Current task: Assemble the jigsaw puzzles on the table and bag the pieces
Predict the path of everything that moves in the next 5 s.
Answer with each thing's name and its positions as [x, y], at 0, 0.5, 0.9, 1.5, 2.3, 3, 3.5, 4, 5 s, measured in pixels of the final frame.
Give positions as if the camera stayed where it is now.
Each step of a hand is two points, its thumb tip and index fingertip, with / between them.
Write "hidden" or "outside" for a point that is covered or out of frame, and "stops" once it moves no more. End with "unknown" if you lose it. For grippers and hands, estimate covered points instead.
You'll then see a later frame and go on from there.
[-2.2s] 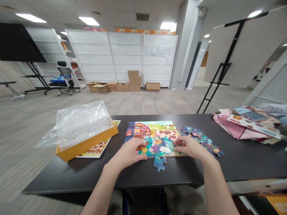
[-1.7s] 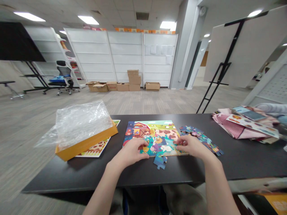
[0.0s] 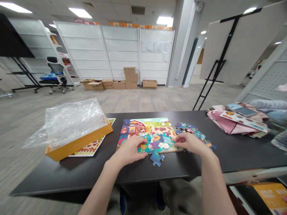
blue and teal puzzle piece: [157, 158] [157, 158] [157, 158] [157, 158] [157, 158] [158, 159] [170, 161] [172, 161] [172, 161]
blue puzzle piece with yellow and green marks: [212, 146] [212, 146] [212, 146] [209, 146] [207, 146] [214, 139] [213, 145] hidden hidden
left hand: [146, 153]/[147, 145] [146, 154]/[147, 144] [146, 154]/[147, 144] [146, 154]/[147, 144] [150, 158]/[151, 145] [157, 170]/[159, 154] [172, 175]/[168, 157] [176, 171]/[170, 157] [178, 171]/[172, 157]
right hand: [174, 145]/[176, 145] [174, 145]/[176, 145] [175, 144]/[175, 143] [181, 133]/[181, 135] [207, 143]/[211, 142] [213, 138]/[217, 140] [211, 141]/[214, 142] [198, 143]/[203, 141] [198, 133]/[203, 137]

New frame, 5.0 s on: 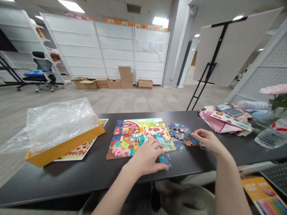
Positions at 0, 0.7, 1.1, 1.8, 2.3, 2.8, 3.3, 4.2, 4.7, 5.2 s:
brown puzzle piece: [194, 140] [195, 130] [159, 136] [145, 129] [148, 133] [143, 136] [129, 133] [135, 139] [135, 137] [133, 135]
left hand: [170, 171]/[165, 158] [169, 154]/[165, 148] [162, 139]/[158, 131] [147, 133]/[143, 125] [145, 132]/[147, 128] [144, 143]/[143, 130] [127, 138]/[129, 129] [131, 143]/[135, 135] [130, 139]/[136, 131] [130, 135]/[132, 132]
right hand: [190, 133]/[195, 137] [191, 125]/[191, 128] [173, 123]/[173, 127] [179, 137]/[179, 139] [149, 132]/[150, 134] [145, 134]/[146, 130] [150, 136]/[153, 132] [149, 140]/[152, 135] stops

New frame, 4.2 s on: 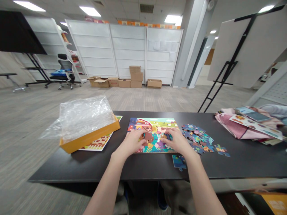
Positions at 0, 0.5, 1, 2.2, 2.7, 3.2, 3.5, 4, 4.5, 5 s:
brown puzzle piece: [148, 137] [148, 135] [147, 133] [148, 137] [148, 133] [148, 130] [149, 131] [152, 132] [150, 131] [152, 134]
left hand: [144, 140]/[148, 133] [143, 137]/[149, 129] [144, 133]/[146, 130] [145, 139]/[147, 135] [146, 135]/[151, 131] [148, 131]/[151, 127] [152, 136]/[152, 129] [153, 136]/[151, 129] [154, 133]/[152, 132] [155, 135]/[152, 128]
right hand: [161, 139]/[164, 134] [161, 139]/[165, 135] [162, 139]/[166, 135] [162, 139]/[164, 135] [165, 141]/[165, 134] [166, 141]/[165, 133] [166, 141]/[165, 134] [167, 137]/[167, 134] [163, 135]/[162, 131] [162, 134]/[160, 131]

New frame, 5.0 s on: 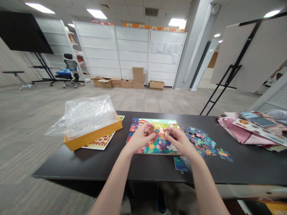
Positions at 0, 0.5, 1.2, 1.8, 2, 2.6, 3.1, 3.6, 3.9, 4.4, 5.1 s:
brown puzzle piece: [154, 134] [152, 131] [158, 132] [163, 132] [164, 131] [161, 134] [136, 131] [135, 143] [139, 140] [137, 122] [141, 130]
left hand: [157, 136]/[155, 129] [156, 131]/[150, 127] [161, 132]/[156, 126] [162, 131]/[160, 130] [163, 133]/[160, 132] [158, 133]/[156, 127] [137, 131]/[135, 127] [134, 142]/[134, 140] [137, 140]/[136, 137] [135, 123]/[135, 120] [139, 130]/[141, 130]
right hand: [164, 135]/[163, 132] [165, 134]/[164, 133] [160, 135]/[159, 135] [167, 131]/[167, 134] [168, 131]/[167, 134] [166, 133]/[164, 136] [167, 134]/[165, 136] [169, 136]/[167, 137] [169, 136]/[167, 134] [172, 132]/[171, 130] [171, 131]/[170, 130]

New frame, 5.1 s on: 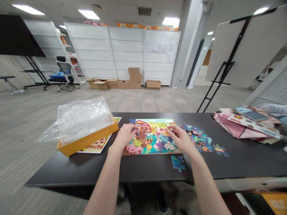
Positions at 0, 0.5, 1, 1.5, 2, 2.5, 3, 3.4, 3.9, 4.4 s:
left hand: [136, 131]/[139, 131] [137, 140]/[140, 136] [136, 135]/[139, 127] [134, 135]/[138, 127] [134, 134]/[138, 127] [133, 135]/[138, 127] [134, 134]/[136, 131] stops

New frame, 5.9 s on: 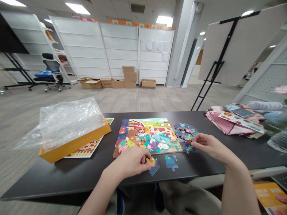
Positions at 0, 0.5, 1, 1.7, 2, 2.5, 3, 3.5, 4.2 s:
dark blue puzzle piece: [190, 146] [157, 136] [149, 137] [134, 122] [133, 124] [129, 127] [128, 129] [128, 128] hidden
left hand: [150, 167]/[150, 161] [155, 139]/[155, 134] [145, 135]/[147, 133] [134, 124]/[133, 118] [129, 125]/[131, 122] [129, 127]/[132, 125] [124, 129]/[130, 129] [124, 128]/[128, 127] [125, 133]/[131, 130]
right hand: [191, 143]/[195, 144] [158, 136]/[160, 134] [153, 136]/[154, 136] [156, 130]/[157, 130] [157, 131]/[157, 131] [155, 133]/[154, 133] [156, 133]/[156, 133] [155, 134]/[155, 134] [154, 136]/[154, 136]

